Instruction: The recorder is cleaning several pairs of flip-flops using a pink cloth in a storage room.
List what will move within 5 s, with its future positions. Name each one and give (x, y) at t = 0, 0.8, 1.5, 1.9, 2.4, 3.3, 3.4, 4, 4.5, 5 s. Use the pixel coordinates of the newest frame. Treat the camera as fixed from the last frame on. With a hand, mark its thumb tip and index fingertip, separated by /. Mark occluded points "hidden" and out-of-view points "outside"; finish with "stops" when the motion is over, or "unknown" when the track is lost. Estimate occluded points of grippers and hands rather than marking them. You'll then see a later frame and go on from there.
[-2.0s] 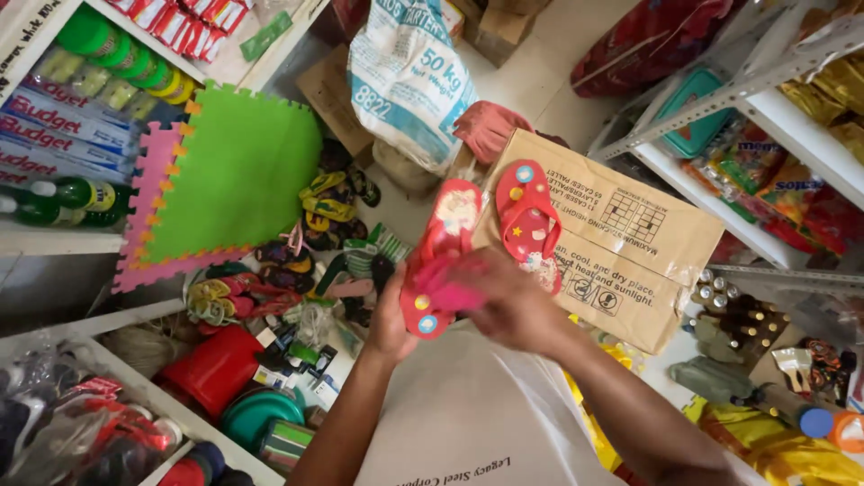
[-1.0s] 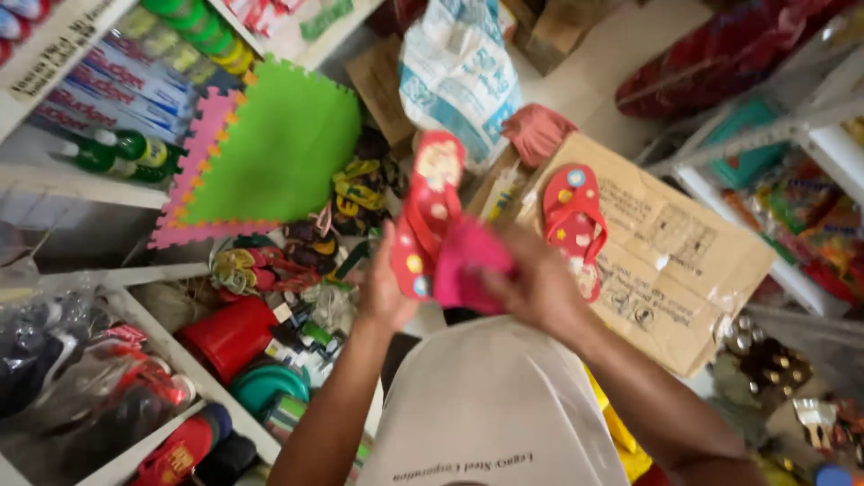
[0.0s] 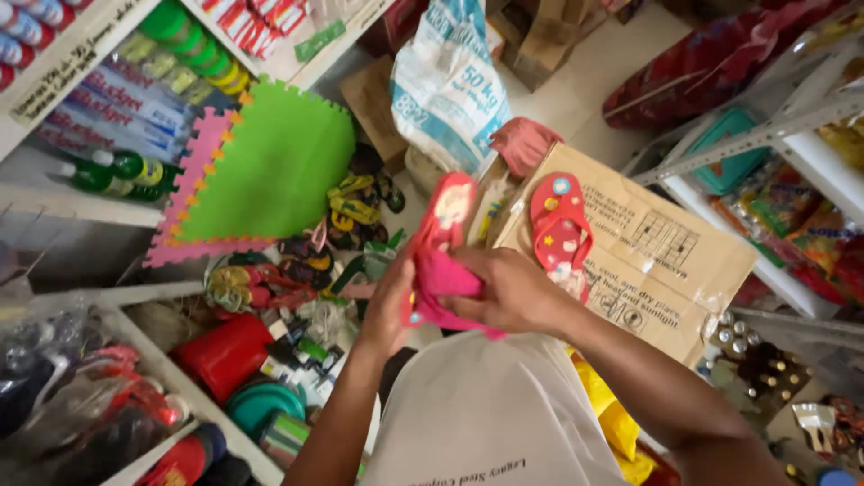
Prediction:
red patterned flip-flop: (439, 243) (429, 247) (386, 231) (403, 242) (424, 258) (430, 230) (426, 230) (474, 210) (546, 245) (645, 257)
red patterned flip-flop: (560, 235) (560, 235) (560, 235) (560, 235) (560, 235) (560, 235) (560, 235) (560, 235) (560, 235) (633, 248)
pink cloth: (450, 290) (470, 226) (403, 308) (461, 206) (447, 207) (475, 290) (500, 256) (512, 317) (579, 329) (736, 350)
left hand: (413, 258)/(426, 231) (442, 304)/(405, 239) (361, 240)/(401, 239) (364, 247)/(403, 233) (387, 251)/(428, 250) (402, 217)/(439, 216) (398, 213)/(437, 213) (451, 198)/(482, 201) (559, 245)/(562, 246) (584, 239)/(569, 192)
right hand: (447, 306)/(454, 276) (492, 252)/(496, 232) (421, 331)/(418, 313) (464, 222)/(470, 185) (471, 215)/(453, 207) (491, 304)/(458, 265) (504, 293)/(481, 244) (530, 339)/(503, 303) (587, 355)/(573, 310) (722, 355)/(779, 332)

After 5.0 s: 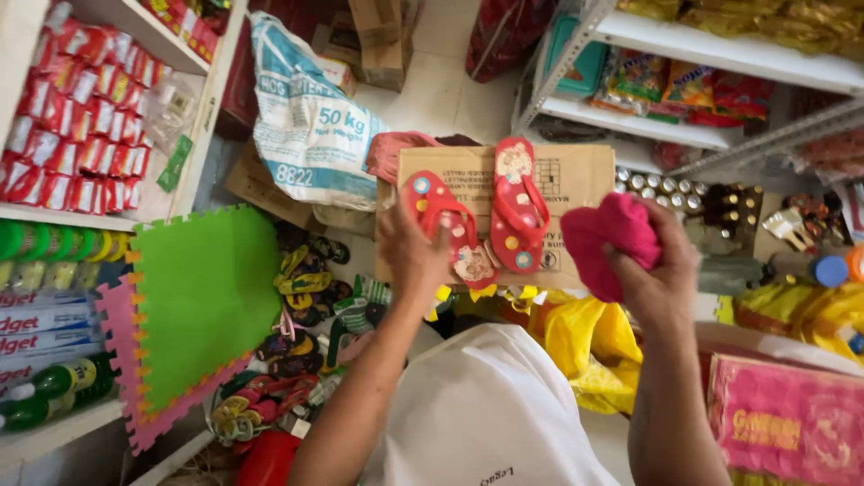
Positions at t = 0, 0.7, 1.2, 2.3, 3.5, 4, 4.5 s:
red patterned flip-flop: (448, 227) (392, 237) (402, 243) (378, 253) (399, 268) (400, 283) (392, 280)
pink cloth: (610, 240) (458, 286) (401, 298) (384, 338) (389, 274) (392, 235) (396, 245)
left hand: (449, 217)/(410, 185) (400, 260)/(364, 258) (389, 284)/(391, 276) (348, 287)/(375, 277) (405, 309)/(392, 280) (393, 309)/(387, 281) (351, 309)/(381, 275)
right hand: (604, 252)/(631, 204) (461, 300)/(468, 262) (401, 329)/(399, 276) (403, 344)/(392, 331) (408, 270)/(382, 262) (408, 254)/(380, 235) (402, 261)/(391, 224)

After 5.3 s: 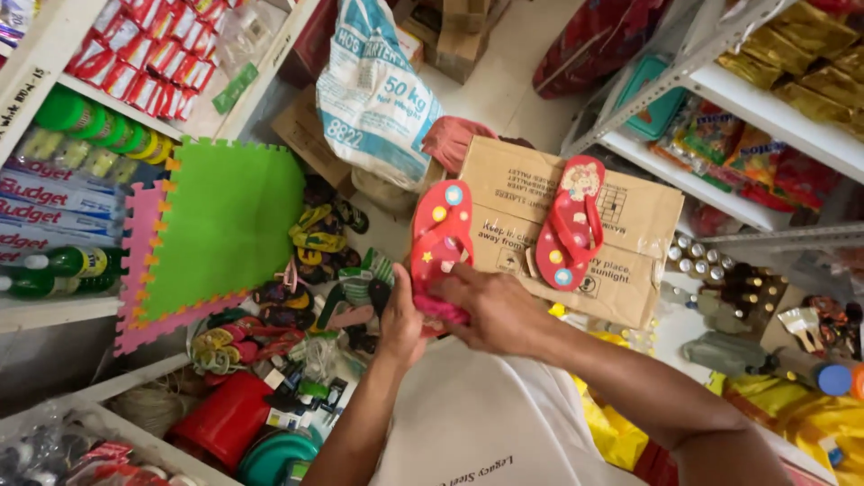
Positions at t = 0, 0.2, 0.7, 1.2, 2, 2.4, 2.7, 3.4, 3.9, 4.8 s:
red patterned flip-flop: (571, 224) (571, 224) (571, 224) (571, 224) (571, 224) (571, 224) (571, 224) (571, 224) (593, 221) (455, 289)
red patterned flip-flop: (441, 247) (439, 260) (446, 262) (458, 271) (460, 275) (463, 271) (476, 283) (518, 255) (502, 227) (482, 219)
pink cloth: (439, 305) (458, 264) (495, 271) (508, 215) (522, 218) (468, 267) (506, 257) (601, 193) (562, 280) (515, 199)
left hand: (395, 274)/(431, 261) (396, 273)/(430, 244) (463, 303)/(422, 243) (451, 293)/(436, 256) (464, 312)/(438, 254) (464, 320)/(441, 248) (470, 322)/(455, 258) (478, 284)/(461, 232) (461, 264)/(434, 217) (419, 260)/(472, 263)
right hand: (446, 318)/(440, 293) (458, 281)/(456, 252) (490, 283)/(485, 252) (498, 236)/(502, 213) (516, 239)/(512, 211) (481, 297)/(464, 264) (513, 279)/(505, 272) (587, 221)/(596, 183) (561, 301)/(549, 268) (511, 234)/(503, 213)

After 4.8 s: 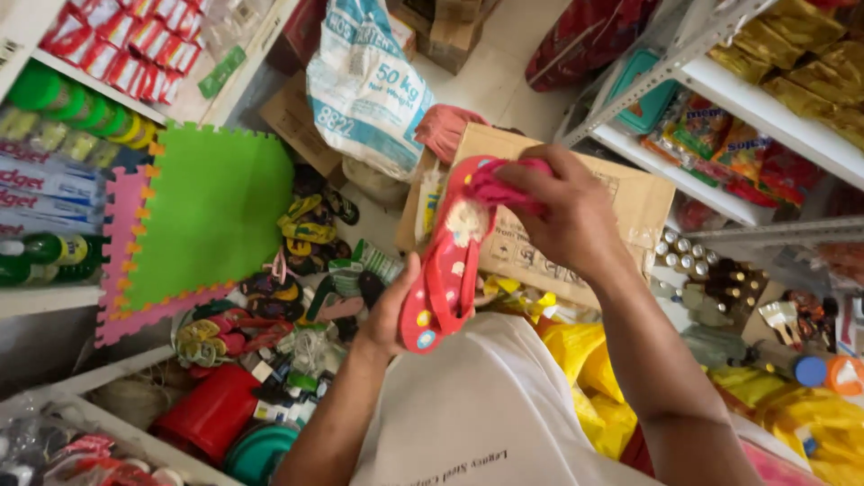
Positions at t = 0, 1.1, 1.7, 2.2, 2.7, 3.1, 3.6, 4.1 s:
red patterned flip-flop: (445, 273) (457, 293) (382, 299) (298, 359) outside outside outside outside
red patterned flip-flop: (468, 175) (468, 175) (452, 226) (398, 262) outside outside outside outside
pink cloth: (506, 185) (545, 205) (622, 213) stops
left hand: (409, 248)/(462, 251) (450, 297)/(454, 271) (349, 292)/(382, 276) (330, 332)/(350, 307) (308, 411)/(300, 377) (294, 482)/(289, 444) (274, 479)/(313, 449) (331, 427)/(371, 414)
right hand: (501, 222)/(494, 201) (539, 220)/(547, 200) (470, 246)/(484, 211) (490, 216)/(486, 211) (405, 356)/(361, 318) (407, 344)/(363, 319) (380, 375)/(329, 332) (346, 426)/(314, 451)

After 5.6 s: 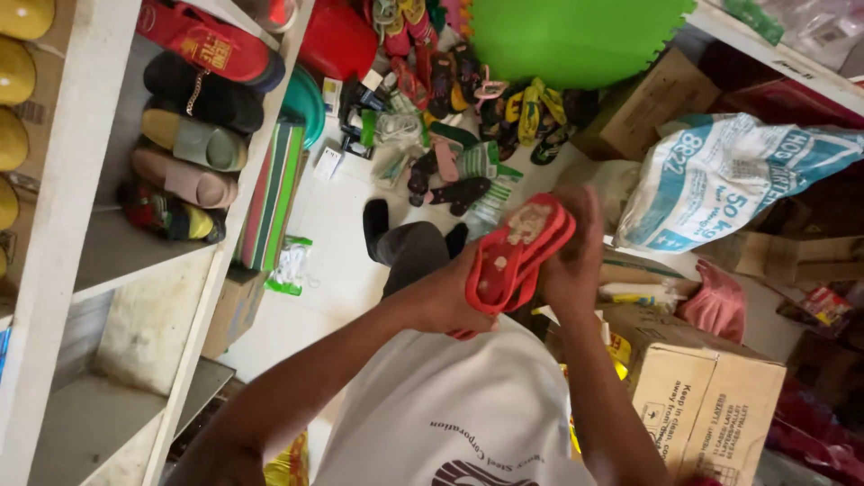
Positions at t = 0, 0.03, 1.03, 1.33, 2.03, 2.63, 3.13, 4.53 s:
red patterned flip-flop: (510, 252) (510, 252) (503, 240) (491, 235) (224, 172) (195, 172) hidden (185, 160)
red patterned flip-flop: (537, 257) (537, 256) (532, 223) (516, 219) hidden hidden hidden hidden
left hand: (495, 333)/(498, 242) (495, 328)/(497, 239) (496, 301)/(486, 225) (480, 282)/(471, 217) (245, 176)/(236, 178) (230, 149)/(197, 137) (211, 146)/(192, 129) (179, 140)/(169, 126)
right hand: (541, 226)/(590, 185) (546, 226)/(577, 184) (526, 223)/(537, 218) (512, 216)/(512, 213) (513, 224)/(506, 213) (504, 225)/(497, 219) (491, 231)/(488, 231) (500, 241)/(498, 243)

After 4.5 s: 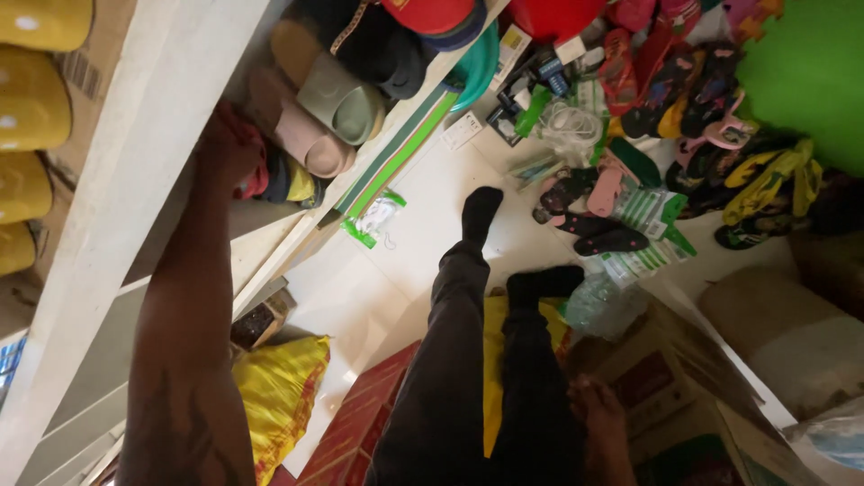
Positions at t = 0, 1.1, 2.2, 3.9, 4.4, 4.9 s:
yellow flip-flops: (771, 184) (771, 184) (771, 184) (771, 184) (758, 176) (695, 249)
right hand: (587, 384)/(581, 380) (567, 400)/(566, 394) (533, 402)/(532, 399) (594, 284)/(594, 287) (649, 230)/(677, 228) (562, 323)/(564, 327)

